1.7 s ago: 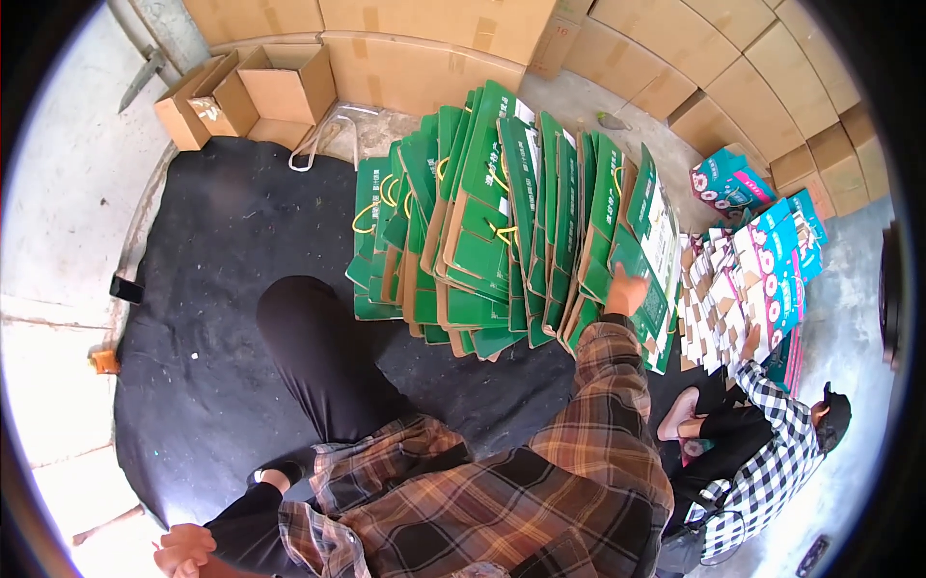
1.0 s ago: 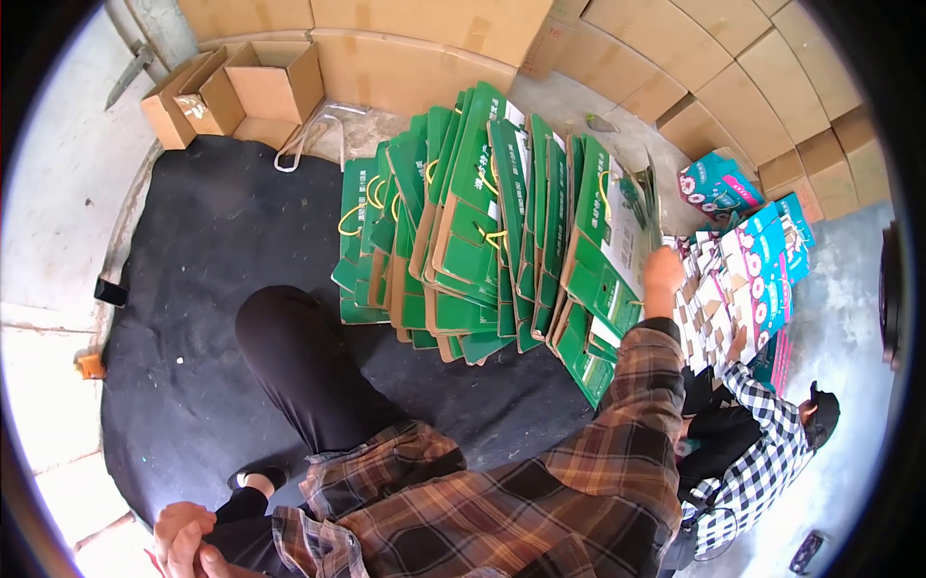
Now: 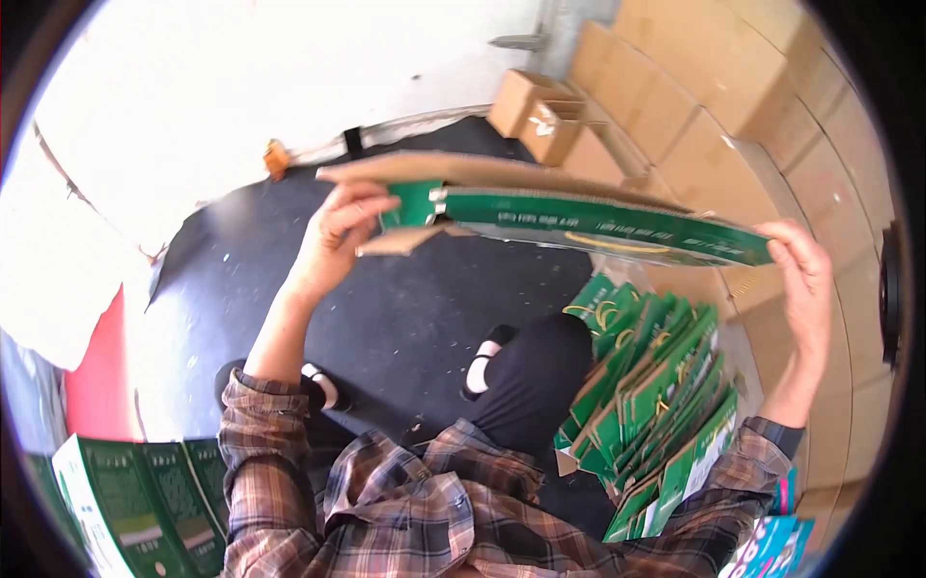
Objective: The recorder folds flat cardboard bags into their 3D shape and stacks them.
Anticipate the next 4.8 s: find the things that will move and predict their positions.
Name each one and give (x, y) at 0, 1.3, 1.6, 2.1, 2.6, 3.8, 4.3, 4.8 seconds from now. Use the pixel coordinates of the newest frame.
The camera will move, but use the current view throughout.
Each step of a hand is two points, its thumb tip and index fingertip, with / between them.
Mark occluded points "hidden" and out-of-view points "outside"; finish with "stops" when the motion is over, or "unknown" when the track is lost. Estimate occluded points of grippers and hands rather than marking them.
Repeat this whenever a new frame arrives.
green and white radish carton: (557, 214) (461, 356) (446, 338) (393, 212) (362, 272) (403, 301) (398, 306) (394, 303)
left hand: (369, 225)/(395, 201) (348, 414)/(341, 412) (327, 405)/(320, 397) (246, 343)/(233, 326) (249, 300)/(251, 294) (301, 333)/(296, 319) (324, 333)/(307, 301) (352, 326)/(347, 285)
right hand: (772, 244)/(760, 235) (574, 317)/(578, 322) (573, 286)/(580, 272) (538, 243)/(530, 218) (516, 243)/(515, 229) (509, 273)/(505, 234) (511, 277)/(504, 240) (494, 278)/(492, 240)

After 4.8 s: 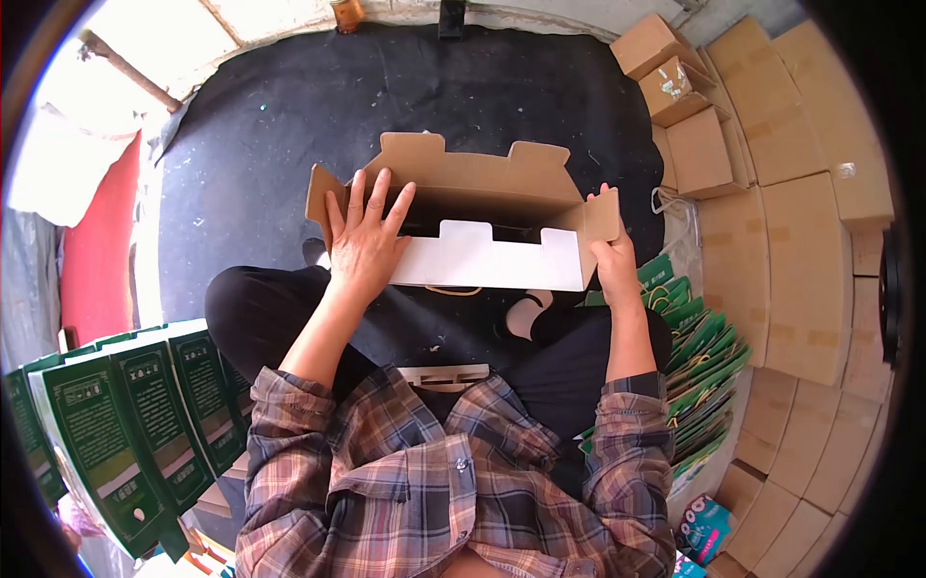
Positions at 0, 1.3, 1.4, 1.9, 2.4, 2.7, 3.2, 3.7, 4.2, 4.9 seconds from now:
green and white radish carton: (466, 224) (464, 236) (465, 239) (464, 244) (466, 286) (461, 229) (450, 221) (454, 239) (444, 240) (451, 236)
left hand: (402, 236)/(411, 186) (367, 221)/(355, 200) (386, 218)/(358, 177) (403, 237)/(383, 189) (356, 224)/(371, 241) (346, 230)/(341, 215) (345, 245)/(349, 244) (333, 218)/(332, 216) (329, 225)/(335, 227) (364, 219)/(354, 223)
right hand: (590, 236)/(601, 191) (571, 229)/(567, 202) (568, 229)/(565, 204) (537, 241)/(560, 201) (572, 231)/(559, 259) (587, 215)/(572, 225) (551, 255)/(546, 253) (576, 239)/(565, 241) (550, 259)/(554, 240) (535, 262)/(553, 236)

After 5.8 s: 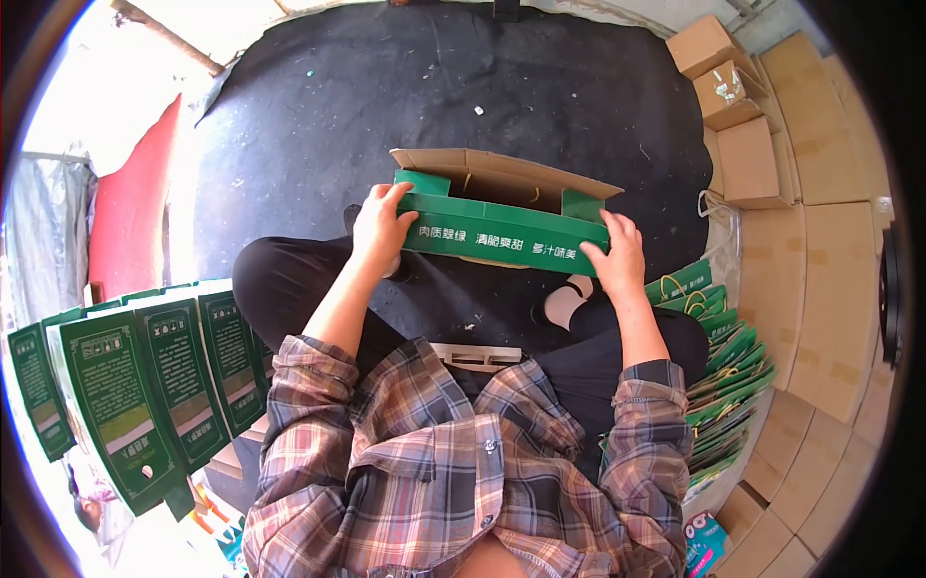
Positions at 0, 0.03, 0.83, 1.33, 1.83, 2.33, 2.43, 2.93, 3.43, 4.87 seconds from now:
green and white radish carton: (502, 214) (502, 214) (503, 213) (501, 211) (508, 205) (456, 126) (440, 95) (147, 21) hidden (51, 465)
left hand: (417, 217)/(412, 187) (413, 215)/(411, 187) (419, 244)/(434, 206) (426, 249)/(439, 199) (446, 247)/(458, 204) (425, 199)/(391, 167) (405, 175)/(378, 149) unknown
right hand: (588, 247)/(601, 215) (583, 255)/(599, 213) (571, 275)/(571, 226) (571, 273)/(571, 221) (573, 271)/(564, 217) (657, 221)/(661, 188) (658, 215)/(660, 188) (649, 208)/(645, 187) (637, 214)/(630, 195) (685, 219)/(684, 205)

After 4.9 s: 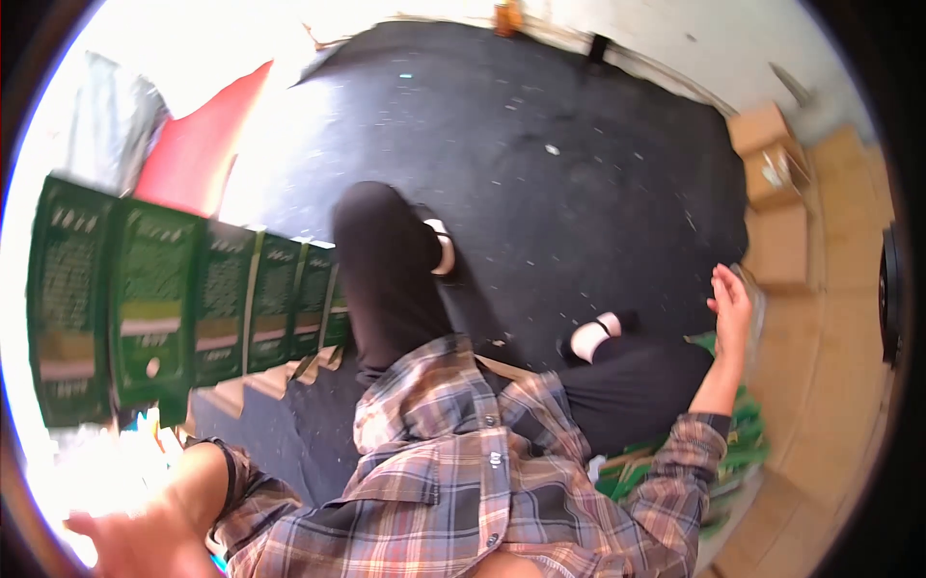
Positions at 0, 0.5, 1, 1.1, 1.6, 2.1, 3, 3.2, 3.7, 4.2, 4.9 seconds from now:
green and white radish carton: hidden hidden (643, 555) (643, 555) (649, 565) (659, 557) (790, 534) (868, 415) (686, 133) (589, 210) (590, 242)
right hand: (716, 282)/(717, 270) (678, 503)/(681, 499) (578, 546)/(577, 544) (581, 551)/(581, 548) (600, 566)/(599, 558) (609, 564)/(605, 562) outside (771, 560)/(780, 551) (794, 335)/(799, 310) (723, 263)/(728, 251) (686, 279)/(705, 260)

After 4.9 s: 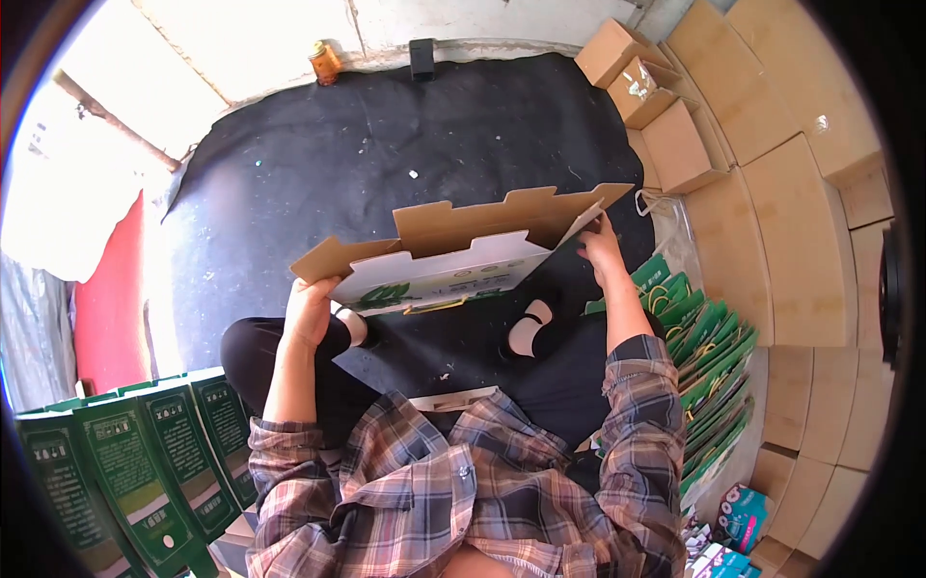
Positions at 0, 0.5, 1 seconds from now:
green and white radish carton: (463, 257) (470, 263) (432, 249)
left hand: (335, 283)/(341, 262) (354, 303)/(360, 286) (299, 280)/(300, 265)
right hand: (580, 235)/(593, 207) (562, 228)/(609, 197) (566, 262)/(570, 211)

